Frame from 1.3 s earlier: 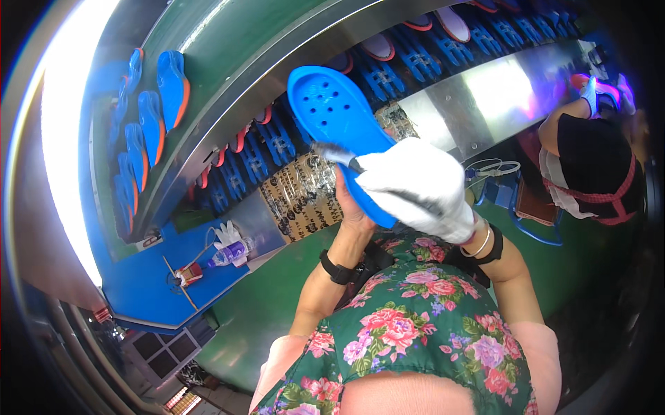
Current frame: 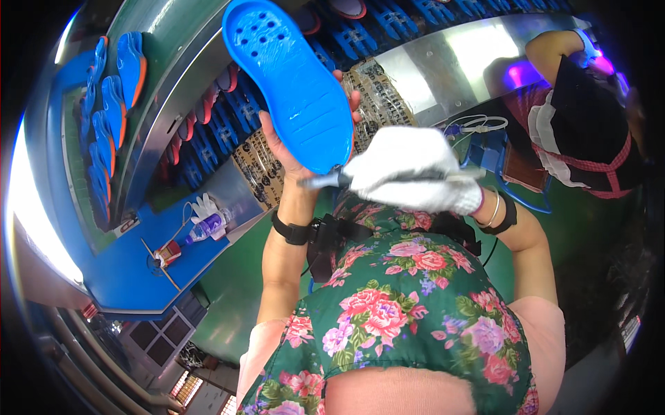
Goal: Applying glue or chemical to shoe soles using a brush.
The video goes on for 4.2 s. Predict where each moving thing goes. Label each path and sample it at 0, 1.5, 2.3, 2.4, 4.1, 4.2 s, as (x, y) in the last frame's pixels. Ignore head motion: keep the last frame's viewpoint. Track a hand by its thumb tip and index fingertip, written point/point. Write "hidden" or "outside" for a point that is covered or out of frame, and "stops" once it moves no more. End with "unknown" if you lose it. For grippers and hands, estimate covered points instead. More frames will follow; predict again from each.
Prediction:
glue brush with black handle: (343, 178) (344, 193) (343, 158) (341, 160) (383, 128) (387, 126)
blue shoe sole with orange edge: (295, 91) (332, 91) (314, 81) (312, 76) (127, 50) (127, 50)
left hand: (247, 113)/(323, 69) (284, 93)/(346, 87) (267, 102)/(333, 82) (264, 100)/(333, 79) unknown
right hand: (370, 188)/(359, 179) (367, 188)/(363, 182) (366, 180)/(360, 171) (365, 174)/(359, 166) (399, 131)/(393, 123) (401, 130)/(395, 122)

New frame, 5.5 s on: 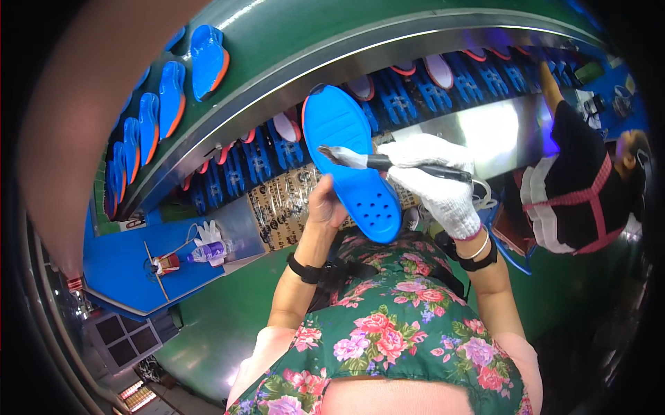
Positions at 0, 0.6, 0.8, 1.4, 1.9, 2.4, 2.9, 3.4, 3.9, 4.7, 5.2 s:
glue brush with black handle: (376, 162) (356, 142) (375, 143) (360, 206) (366, 197) (361, 241) (370, 223) (370, 234) (396, 188) (411, 147) (405, 151)
blue shoe sole with orange edge: (350, 164) (355, 174) (361, 184) (346, 170) (338, 165) (336, 166) (354, 165) (368, 170) (364, 186) (385, 181) (374, 178)
left hand: (325, 173)/(349, 145) (320, 164)/(365, 146) (302, 165)/(364, 141) (296, 165)/(341, 143) (286, 161)/(359, 150) (276, 161)/(345, 148) (301, 132)/(372, 141) (335, 126)/(388, 154) (366, 178)/(379, 171) (345, 186)/(402, 171) (350, 182)/(382, 170)
right hand: (393, 176)/(391, 156) (375, 179)/(366, 173) (386, 178)/(383, 159) (381, 224)/(375, 211) (381, 227)/(371, 218) (382, 258)/(377, 247) (386, 250)/(379, 244) (389, 257)/(380, 251) (412, 200)/(407, 193) (425, 181)/(419, 163) (417, 184)/(414, 167)

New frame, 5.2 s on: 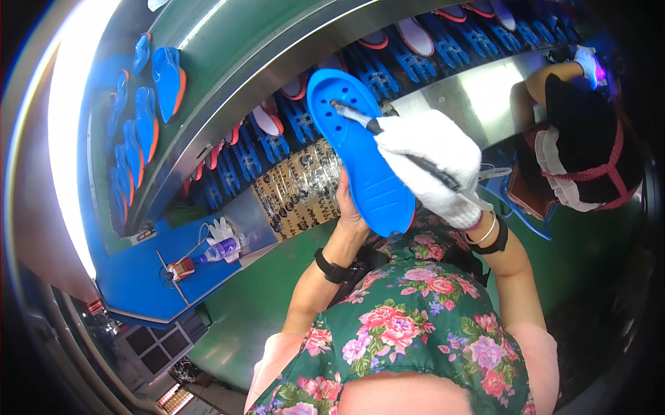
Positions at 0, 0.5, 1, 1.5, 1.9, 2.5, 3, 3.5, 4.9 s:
glue brush with black handle: (374, 126) (354, 165) (372, 166) (371, 216) (380, 214) (384, 209) (374, 205) (415, 83) (401, 179)
blue shoe sole with orange edge: (362, 156) (340, 120) (331, 125) (343, 126) (371, 139) (397, 148) (376, 134) (382, 149) hidden
left hand: (334, 165)/(370, 146) (305, 145)/(358, 105) (289, 139)/(352, 100) (302, 137)/(367, 112) (322, 137)/(384, 128) (360, 137)/(398, 145) (341, 123)/(390, 128) (345, 143)/(395, 143) (177, 111)/(211, 74)
right hand: (395, 160)/(386, 143) (375, 195)/(364, 183) (391, 191)/(384, 181) (395, 231)/(385, 225) (401, 228)/(396, 222) (412, 233)/(397, 232) (395, 220)/(390, 212) (431, 103)/(424, 89) (411, 181)/(406, 173)

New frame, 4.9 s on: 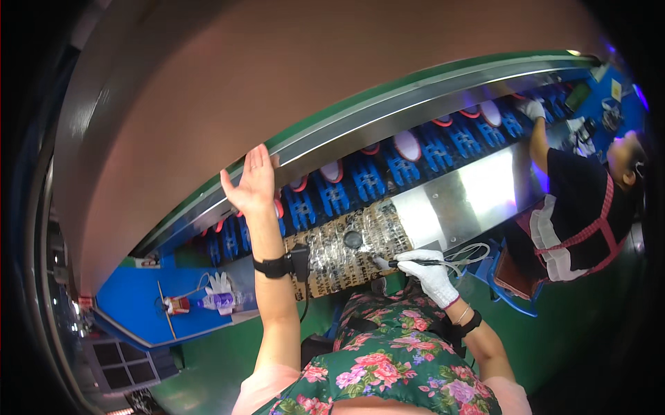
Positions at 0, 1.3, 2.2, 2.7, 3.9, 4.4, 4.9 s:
glue brush with black handle: (394, 264) (424, 236) (349, 207) (337, 257) (359, 272) (362, 314) (371, 292)
blue shoe sole with orange edge: hidden (304, 200) (351, 245) (348, 247) (330, 238) (334, 241) (361, 245)
left hand: (219, 168)/(251, 145) (314, 217)/(309, 195) (310, 239)/(355, 214) (301, 247)/(352, 221) (289, 233)/(353, 233) (289, 226)/(347, 218) (320, 210)/(386, 227)
right hand: (402, 266)/(399, 259) (436, 243)/(437, 233) (366, 248)/(352, 234) (357, 268)/(347, 256) (374, 297)/(367, 289) (382, 323)/(376, 318) (389, 308)/(381, 306)

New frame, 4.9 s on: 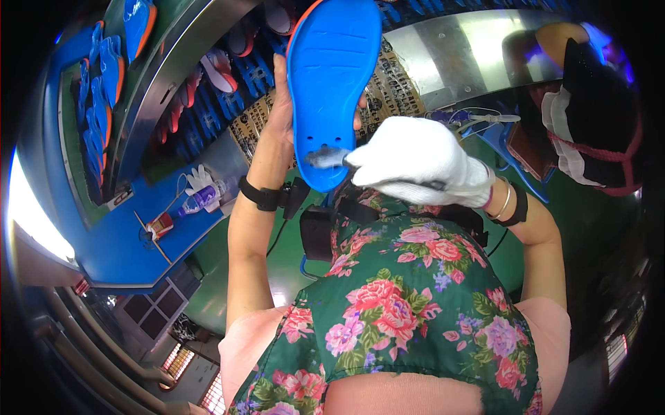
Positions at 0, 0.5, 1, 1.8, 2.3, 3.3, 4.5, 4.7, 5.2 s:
glue brush with black handle: (346, 159) (359, 140) (357, 115) (320, 44) (335, 80) (364, 125) (369, 135) (369, 172) (348, 173)
blue shoe sole with orange edge: (327, 91) (319, 97) (334, 108) (339, 85) (318, 66) (306, 61) (387, 75) (384, 78) (355, 63)
left hand: (259, 57)/(362, 63) (267, 72)/(349, 69) (303, 109)/(342, 99) (320, 102)/(363, 80) (298, 86)/(348, 56) (257, 84)/(338, 40) (322, 61)/(386, 70) (325, 64)/(384, 76) (299, 59)/(370, 58)
right hand: (378, 180)/(364, 179) (384, 146)/(376, 132) (382, 133)/(373, 119) (356, 98)/(326, 78) (365, 102)/(358, 78) (384, 143)/(377, 129) (397, 172)/(385, 164) (403, 193)/(390, 184) (374, 185)/(367, 178)

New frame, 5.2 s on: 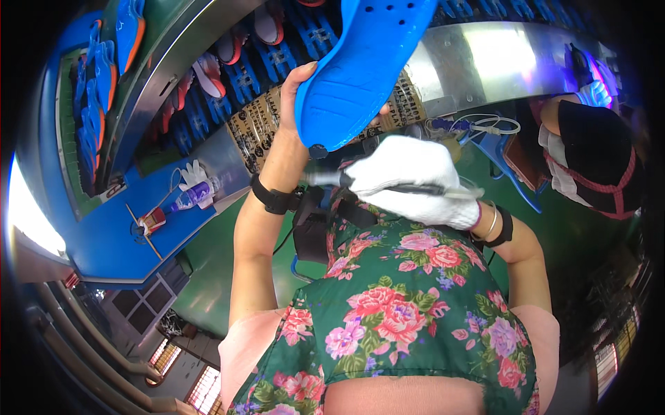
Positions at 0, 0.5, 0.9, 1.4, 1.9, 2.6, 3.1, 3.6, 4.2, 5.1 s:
glue brush with black handle: (345, 181) (398, 60) (348, 164) (368, 109) (382, 113) (425, 110) (438, 103) (368, 99) (308, 95) (333, 132)
blue shoe sole with orange edge: (359, 68) (362, 82) (324, 73) (148, 0) (130, 2) stops
blue shoe sole with orange edge: hidden hidden hidden hidden hidden hidden outside (335, 93) (330, 97) (316, 91)
left hand: (302, 60)/(374, 62) (313, 83)/(379, 80) (281, 90)/(350, 80) (120, 44)/outside outside unknown
right hand: (371, 194)/(364, 187) (419, 79)/(414, 64) (375, 185)/(366, 175) (388, 115)/(379, 99) (396, 117)/(392, 106) (437, 118)/(433, 108) (454, 116)/(456, 105) (394, 120)/(396, 104) (350, 122)/(331, 102) (363, 171)/(350, 161)

